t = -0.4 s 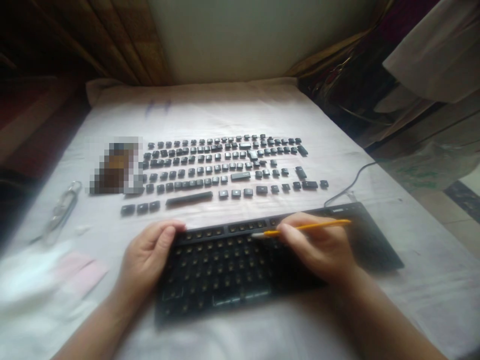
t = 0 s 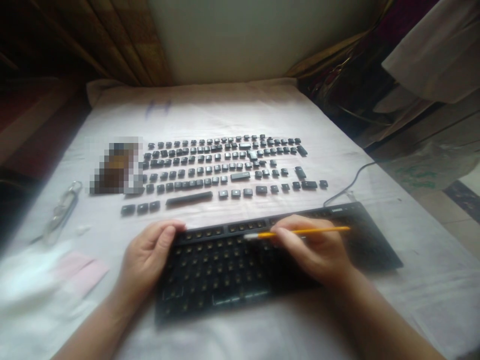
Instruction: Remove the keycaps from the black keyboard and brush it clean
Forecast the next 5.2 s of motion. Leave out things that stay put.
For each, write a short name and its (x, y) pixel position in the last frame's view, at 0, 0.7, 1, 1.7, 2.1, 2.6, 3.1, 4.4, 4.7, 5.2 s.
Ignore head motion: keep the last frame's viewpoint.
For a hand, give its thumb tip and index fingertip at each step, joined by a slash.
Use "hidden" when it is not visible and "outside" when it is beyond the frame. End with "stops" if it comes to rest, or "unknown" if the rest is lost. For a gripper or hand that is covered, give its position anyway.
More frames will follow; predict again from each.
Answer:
orange-handled paintbrush: (297, 232) (296, 232) (308, 227) (354, 208) (409, 216) (389, 228) (382, 228) (298, 225) (294, 227) (294, 228)
black keyboard without keycaps: (273, 257) (273, 257) (273, 257) (273, 257) (273, 263) (257, 265) (249, 263) stops
left hand: (174, 228)/(180, 229) (175, 227)/(181, 229) (174, 228)/(180, 229) (176, 228)/(180, 228) (176, 228)/(181, 226) (164, 233)/(170, 224) (101, 198)/(123, 212) (84, 195)/(91, 228) (91, 196)/(98, 226) (94, 195)/(100, 225)
right hand: (280, 228)/(277, 240) (278, 228)/(274, 241) (285, 222)/(281, 235) (328, 198)/(318, 207) (379, 204)/(371, 213) (370, 219)/(355, 224) (347, 220)/(332, 234) (287, 220)/(284, 233) (284, 222)/(280, 237) (281, 224)/(280, 236)

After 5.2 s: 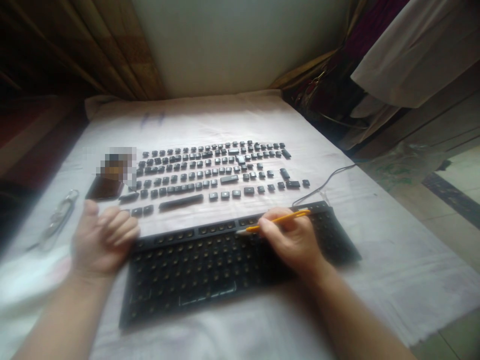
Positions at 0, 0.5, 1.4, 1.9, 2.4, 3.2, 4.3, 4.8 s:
orange-handled paintbrush: (275, 222) (279, 220) (274, 221) (279, 219) (273, 222) (292, 215) (284, 218) (288, 217)
right hand: (263, 219)/(262, 230) (268, 218)/(267, 229) (263, 219)/(261, 230) (267, 216)/(267, 229) (261, 219)/(260, 233) (279, 211)/(279, 226) (272, 216)/(272, 228) (275, 214)/(276, 227)

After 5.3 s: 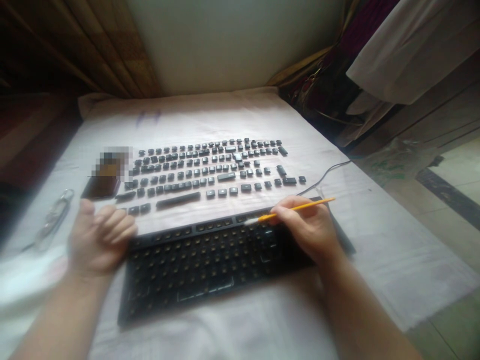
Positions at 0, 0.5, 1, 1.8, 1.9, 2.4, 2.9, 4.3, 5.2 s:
orange-handled paintbrush: (289, 210) (278, 215) (278, 214) (302, 205) (301, 206) (293, 207) (299, 206) (297, 206) (360, 206)
right hand: (274, 208)/(272, 221) (267, 212)/(266, 224) (267, 213)/(267, 224) (289, 202)/(290, 216) (288, 203)/(288, 217) (280, 206)/(282, 217) (286, 204)/(286, 216) (283, 206)/(284, 218) (348, 201)/(347, 202)

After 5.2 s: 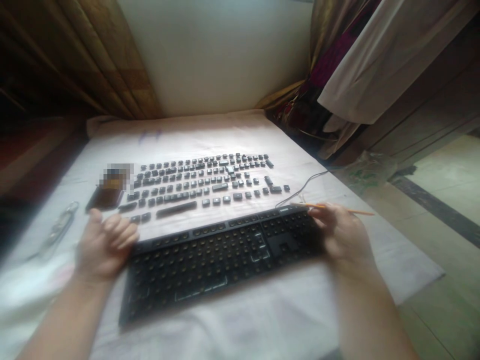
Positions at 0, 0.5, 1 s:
orange-handled paintbrush: (331, 208) (312, 215) (290, 233)
black keyboard without keycaps: (228, 256) (212, 262) (213, 261)
right hand: (322, 204)/(321, 205) (304, 210)/(302, 211) (280, 225)/(274, 230)

